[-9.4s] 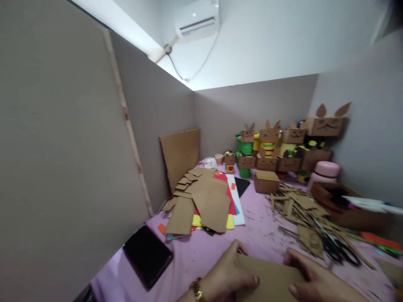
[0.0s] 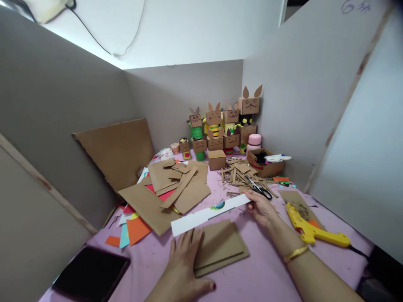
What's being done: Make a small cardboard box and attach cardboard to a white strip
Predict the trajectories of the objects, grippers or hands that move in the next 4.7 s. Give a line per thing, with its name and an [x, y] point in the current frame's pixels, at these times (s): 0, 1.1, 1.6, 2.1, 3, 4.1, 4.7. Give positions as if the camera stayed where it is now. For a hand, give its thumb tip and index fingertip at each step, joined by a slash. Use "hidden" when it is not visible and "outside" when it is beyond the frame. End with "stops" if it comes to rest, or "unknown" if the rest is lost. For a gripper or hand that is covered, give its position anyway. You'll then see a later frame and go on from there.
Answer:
stack of rectangular brown cardboard pieces: [217, 247] [225, 265] stops
long white strip with blue-green print: [211, 213] [213, 294] outside outside outside outside outside
left hand: [207, 283]/[201, 232] outside/[172, 272] outside outside outside outside outside
right hand: [245, 189]/[242, 191] [275, 267]/[274, 268] outside outside/[267, 284] outside/[265, 280] outside/[269, 285] outside/[268, 281]

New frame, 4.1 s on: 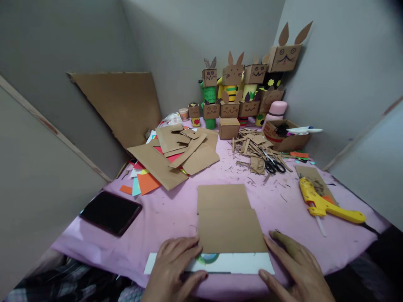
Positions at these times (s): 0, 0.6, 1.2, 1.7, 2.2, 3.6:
right hand: [263, 268]/[266, 239] [265, 265]/[265, 236] [267, 266]/[264, 242] [268, 268]/[267, 245] [268, 268]/[265, 247] [269, 266]/[267, 248]

